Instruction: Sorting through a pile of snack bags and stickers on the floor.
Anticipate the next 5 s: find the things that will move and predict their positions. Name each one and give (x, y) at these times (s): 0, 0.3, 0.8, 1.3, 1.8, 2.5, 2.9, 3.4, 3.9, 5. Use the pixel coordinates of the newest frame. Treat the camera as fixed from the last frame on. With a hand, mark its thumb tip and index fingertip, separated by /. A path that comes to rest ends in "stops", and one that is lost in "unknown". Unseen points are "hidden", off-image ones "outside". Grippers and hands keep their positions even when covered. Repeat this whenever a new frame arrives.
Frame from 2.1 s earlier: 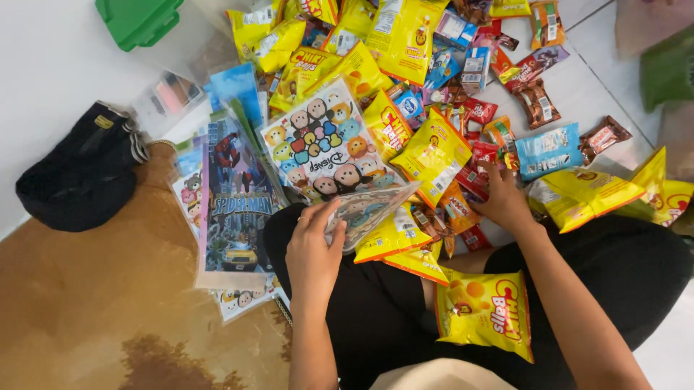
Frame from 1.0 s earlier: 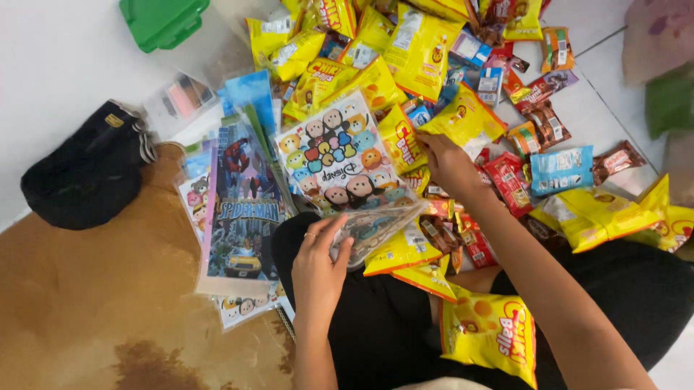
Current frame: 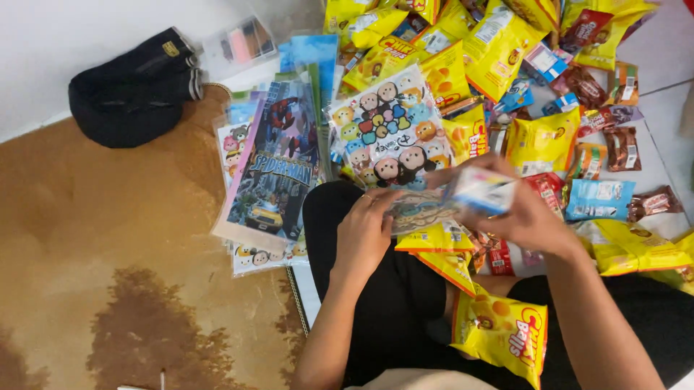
Disney Tsum Tsum plastic gift bag: (390, 141) (383, 133) (374, 134) (382, 138) (445, 143) (433, 139) (430, 141) (429, 142) (434, 139) (440, 142)
small blue milk carton: (484, 192) (392, 195) (391, 184) (398, 186) (451, 201) (453, 196) (451, 198) (456, 200) (467, 195) (475, 202)
long red snack packet: (548, 192) (548, 192) (548, 192) (548, 192) (548, 192) (545, 191) (578, 197) (475, 194) (476, 209) (474, 218)
small orange and green snack packet: hidden (525, 222) (525, 222) (525, 222) (525, 222) (525, 222) (525, 222) (525, 222) (525, 222) (484, 216)
left hand: (387, 218)/(400, 194) (379, 200)/(387, 175) (371, 193)/(380, 172) (376, 194)/(387, 172) (415, 211)/(442, 184) (412, 209)/(436, 180) (420, 209)/(441, 181) (423, 211)/(447, 183) (425, 210)/(449, 181) (429, 213)/(452, 185)
right hand: (459, 220)/(460, 183) (413, 208)/(401, 177) (421, 187)/(418, 184) (453, 191)/(433, 173) (503, 226)/(487, 198) (539, 203)/(563, 192) (576, 196)/(591, 195) (486, 198)/(489, 201) (546, 218)/(545, 192) (475, 230)/(498, 211)

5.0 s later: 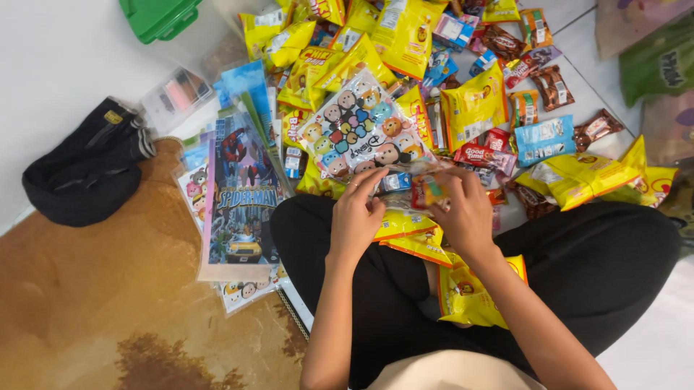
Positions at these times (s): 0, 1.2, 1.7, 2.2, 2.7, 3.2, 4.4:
long red snack packet: (419, 195) (430, 197) stops
small orange and green snack packet: (433, 190) hidden hidden (426, 178) stops
orange-red wafer packet: hidden (497, 185) (435, 173) (431, 164) stops
right hand: (431, 206)/(441, 181) (486, 193)/(504, 178) (438, 176)/(430, 169) (466, 177)/(468, 157) (492, 207)/(487, 194) (460, 188)/(469, 164) (459, 221)/(456, 179)

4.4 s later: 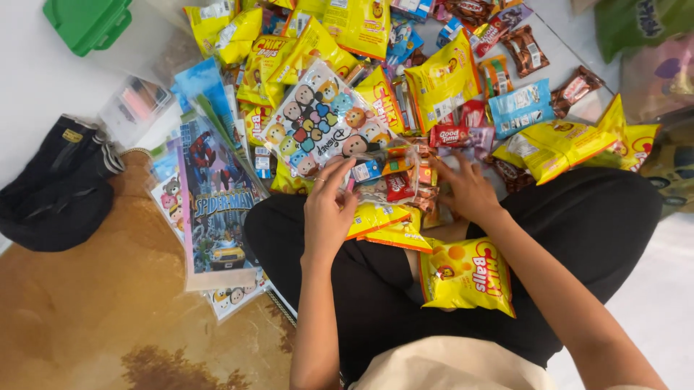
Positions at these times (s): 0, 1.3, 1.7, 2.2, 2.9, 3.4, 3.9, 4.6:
yellow Chiki Balls bag: (445, 82) (445, 82) (445, 82) (445, 82) (503, 78) (509, 87) stops
light blue snack sachet: (522, 108) (522, 108) (522, 108) (522, 108) (575, 88) (581, 85) stops
left hand: (348, 194)/(355, 159) (337, 192)/(341, 155) (336, 193)/(340, 158) (334, 193)/(337, 158) (333, 188)/(336, 154) stops
right hand: (441, 201)/(433, 158) (415, 186)/(418, 160) (457, 181)/(461, 149) (460, 164)/(466, 159) (467, 124)/(458, 113) (397, 91)/(377, 70) (401, 110)/(396, 94) (452, 160)/(443, 136)

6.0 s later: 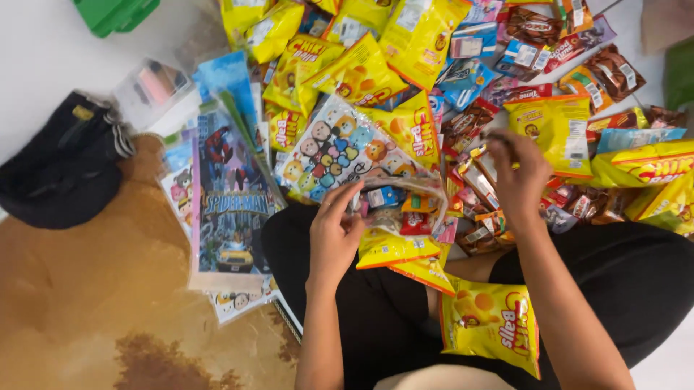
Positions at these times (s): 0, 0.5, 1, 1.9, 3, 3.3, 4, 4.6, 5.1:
Disney Tsum Tsum plastic gift bag: (349, 160) (346, 165) (348, 165) (333, 165) (528, 223) (528, 234) outside outside outside
yellow Chiki Balls bag: (553, 132) (541, 128) (540, 140) (400, 202) (507, 305) hidden hidden hidden hidden
left hand: (356, 217)/(364, 183) (356, 226)/(361, 189) (357, 218)/(363, 185) (356, 225)/(362, 190) (311, 294)/(432, 230) (410, 239)/(494, 201) (309, 201)/(287, 159) (321, 197)/(300, 179) (298, 238)/(281, 218)
right hand: (488, 141)/(491, 134) (540, 133)/(570, 109) (529, 145)/(541, 135) (421, 212)/(412, 190) outside outside outside/(689, 24) outside (629, 135)/(639, 132)

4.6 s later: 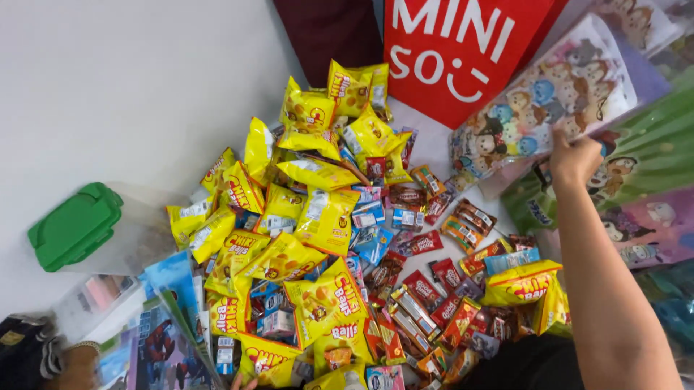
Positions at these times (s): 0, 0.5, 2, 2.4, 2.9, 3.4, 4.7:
Disney Tsum Tsum plastic gift bag: (548, 106) (458, 168) stops
Spider-Man plastic gift bag: (168, 358) (168, 358) (188, 384) outside (193, 308) (345, 297) (324, 304)
yellow Chiki Balls bag: (520, 283) (520, 283) (394, 354) (395, 349) (388, 369) hidden hidden
yellow Chiki Balls bag: (551, 307) (551, 307) (436, 312) (440, 308) (444, 326) stops
left hand: (271, 370)/(247, 355) outside (206, 324)/(189, 324) (192, 338)/(176, 334) (226, 330)/(243, 322) (307, 382)/(325, 388) outside
right hand: (555, 125)/(567, 158) (504, 258)/(514, 252) (418, 325)/(421, 303) (418, 323)/(421, 302) (405, 346)/(413, 319) (401, 374)/(423, 336) (366, 365)/(369, 353)

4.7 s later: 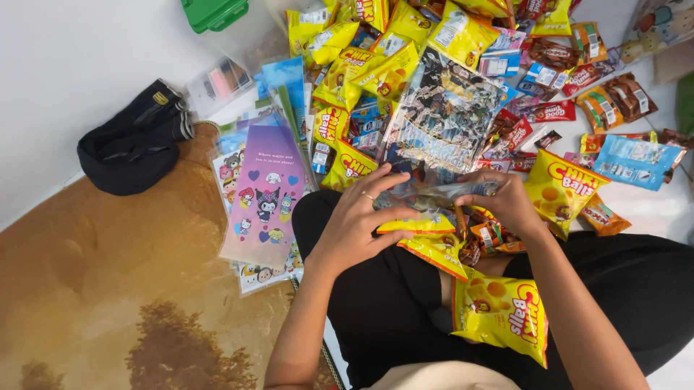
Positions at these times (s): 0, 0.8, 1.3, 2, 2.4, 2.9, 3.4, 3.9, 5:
Spider-Man plastic gift bag: (442, 130) (457, 127) (431, 135) (419, 147) (346, 118) (387, 109) (394, 82) (431, 168) (413, 140)
yellow Chiki Balls bag: (562, 188) (572, 187) (567, 184) (575, 182) stops
small blue milk carton: (543, 80) (543, 80) (543, 80) (543, 80) (543, 80) (543, 80) (552, 109) (441, 146) (418, 158)
left hand: (416, 232)/(418, 213) (393, 185)/(408, 166) (348, 196)/(360, 157) (326, 193)/(311, 159) (284, 221)/(255, 187) (359, 199)/(370, 167) (367, 183)/(388, 157) (399, 236)/(422, 202) (402, 190)/(392, 150)
right hand: (459, 201)/(466, 194) (538, 184)/(528, 166) (541, 211)/(538, 207) (507, 249)/(509, 230) (531, 228)/(535, 233) (486, 130)/(512, 92) (563, 111)/(555, 95) (417, 158)/(434, 159) (423, 171)/(415, 145)

